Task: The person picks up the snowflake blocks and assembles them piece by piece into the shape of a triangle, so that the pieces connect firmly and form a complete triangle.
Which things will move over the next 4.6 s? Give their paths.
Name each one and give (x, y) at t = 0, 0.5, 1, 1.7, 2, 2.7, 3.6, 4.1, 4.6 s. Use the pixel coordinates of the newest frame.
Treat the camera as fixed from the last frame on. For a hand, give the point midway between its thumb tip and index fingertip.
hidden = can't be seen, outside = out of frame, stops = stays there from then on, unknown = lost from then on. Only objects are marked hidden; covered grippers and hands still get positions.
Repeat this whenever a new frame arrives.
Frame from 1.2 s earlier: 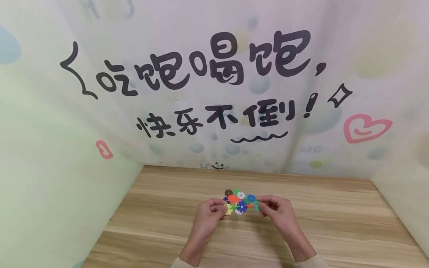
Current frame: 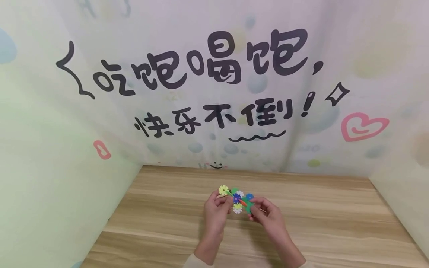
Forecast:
multicolored snowflake block assembly: (237, 199) (235, 196) (235, 198) (231, 198) (233, 198) (235, 200) (233, 198) (234, 192) (229, 190)
left hand: (228, 193) (235, 196) (236, 199) (233, 198) (235, 198) (237, 203) (233, 200) (240, 206) (231, 202)
right hand: (250, 204) (249, 202) (249, 203) (250, 202) (249, 202) (250, 203) (246, 209) (245, 205) (251, 193)

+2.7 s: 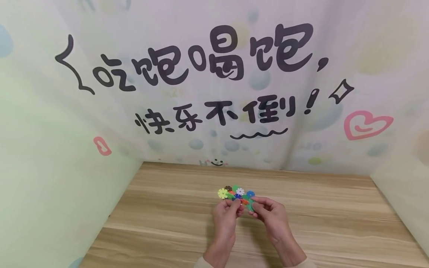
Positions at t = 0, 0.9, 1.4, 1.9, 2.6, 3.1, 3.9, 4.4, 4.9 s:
multicolored snowflake block assembly: (237, 198) (235, 196) (235, 190) (230, 188) (234, 190) stops
right hand: (251, 201) (247, 207) (246, 203) (252, 191) (249, 194) (251, 197) (254, 196) (250, 197) (247, 199)

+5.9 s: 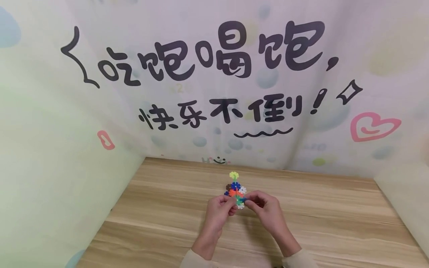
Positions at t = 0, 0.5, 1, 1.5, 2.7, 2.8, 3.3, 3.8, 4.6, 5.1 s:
multicolored snowflake block assembly: (237, 191) (225, 186) (224, 186) (224, 186) (226, 187) stops
light blue snowflake disc: (243, 199) (233, 193) (231, 192) (232, 192) (234, 193) stops
left hand: (236, 200) (224, 194) (223, 193) (223, 193) (225, 194) stops
right hand: (244, 199) (248, 189) (247, 195) (245, 198) (245, 201) (245, 201) (246, 201) (247, 196) (247, 194) (246, 193)

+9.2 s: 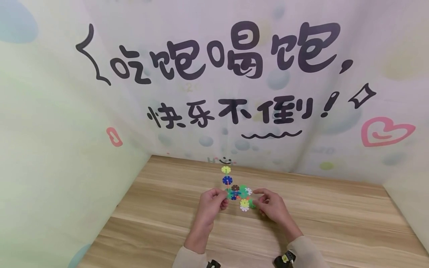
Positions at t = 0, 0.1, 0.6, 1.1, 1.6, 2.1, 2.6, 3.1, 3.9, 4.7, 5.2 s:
light green snowflake disc: (252, 204) (252, 204) (253, 202) (253, 204) (253, 203) (253, 204) (255, 201) (256, 196) stops

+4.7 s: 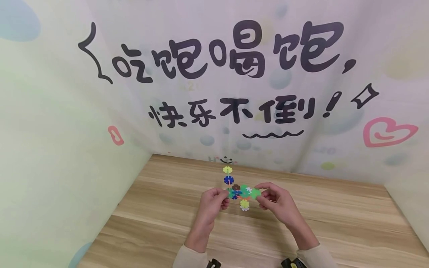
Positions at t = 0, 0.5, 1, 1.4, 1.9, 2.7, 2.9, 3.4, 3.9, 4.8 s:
light green snowflake disc: (255, 194) (255, 194) (254, 195) (254, 194) (254, 193) (254, 193) (254, 193) (253, 193) (252, 191) (245, 188)

